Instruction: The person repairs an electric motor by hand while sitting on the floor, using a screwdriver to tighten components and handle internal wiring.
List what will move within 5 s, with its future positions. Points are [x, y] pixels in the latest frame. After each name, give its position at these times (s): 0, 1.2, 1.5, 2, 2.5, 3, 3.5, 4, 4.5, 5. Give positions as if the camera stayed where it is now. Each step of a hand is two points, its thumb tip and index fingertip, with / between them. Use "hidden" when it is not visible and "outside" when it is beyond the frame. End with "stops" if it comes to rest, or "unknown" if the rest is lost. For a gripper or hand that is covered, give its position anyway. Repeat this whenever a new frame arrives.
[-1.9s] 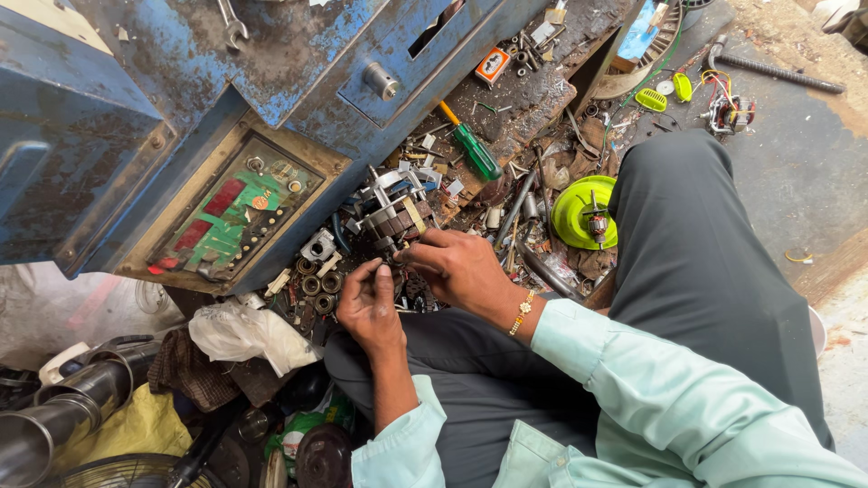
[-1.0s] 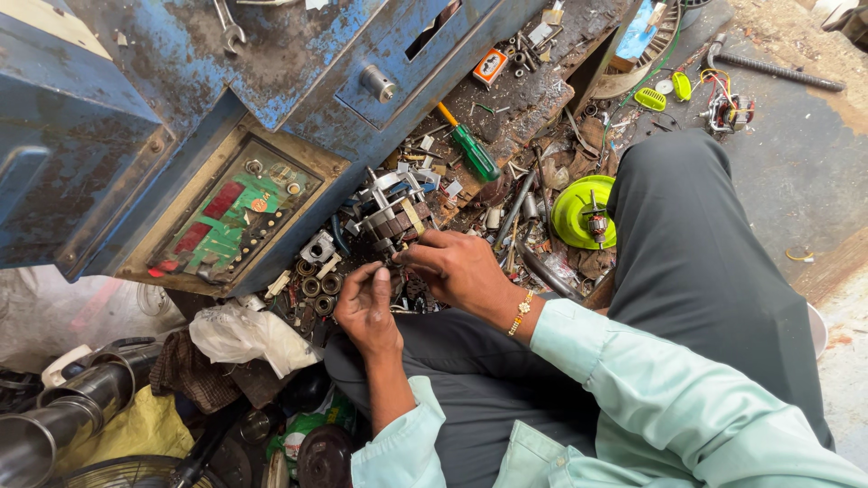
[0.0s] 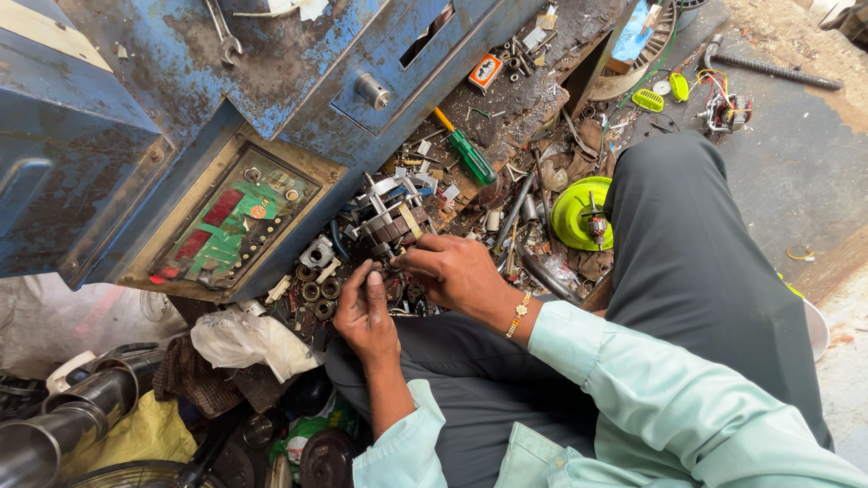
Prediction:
right hand: [417, 278]/[399, 262] [420, 279]/[399, 262] [419, 278]/[398, 264] [400, 283]/[393, 267] [384, 287]/[386, 270] [382, 282]/[378, 267] [387, 286]/[382, 266] [383, 284]/[380, 269] [378, 282]/[374, 267] [382, 278]/[376, 263]

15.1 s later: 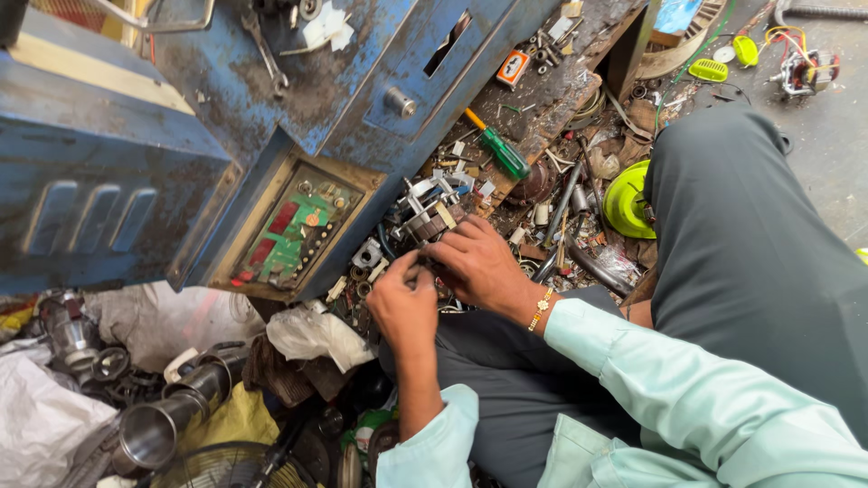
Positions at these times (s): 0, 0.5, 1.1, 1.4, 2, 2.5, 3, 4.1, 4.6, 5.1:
screwdriver with green handle and yellow shaft: [494, 141] [494, 141] [494, 141] [494, 141] [494, 141] [494, 141] [536, 125] [554, 242] [523, 208] [548, 178]
left hand: [422, 268]/[413, 249] [432, 277]/[406, 245] [430, 276]/[400, 254] [443, 275]/[404, 263] [450, 267]/[402, 253] [432, 261]/[408, 248] [438, 255]/[385, 263] [442, 256]/[391, 255] [435, 255]/[387, 255] [432, 257]/[388, 254]
right hand: [441, 277]/[428, 250] [435, 275]/[423, 249] [436, 276]/[420, 250] [438, 277]/[419, 250] [440, 275]/[426, 247] [484, 151]/[491, 134] [554, 139]/[559, 113] [545, 179]/[535, 228] [512, 219]/[507, 201] [550, 176]/[542, 175]

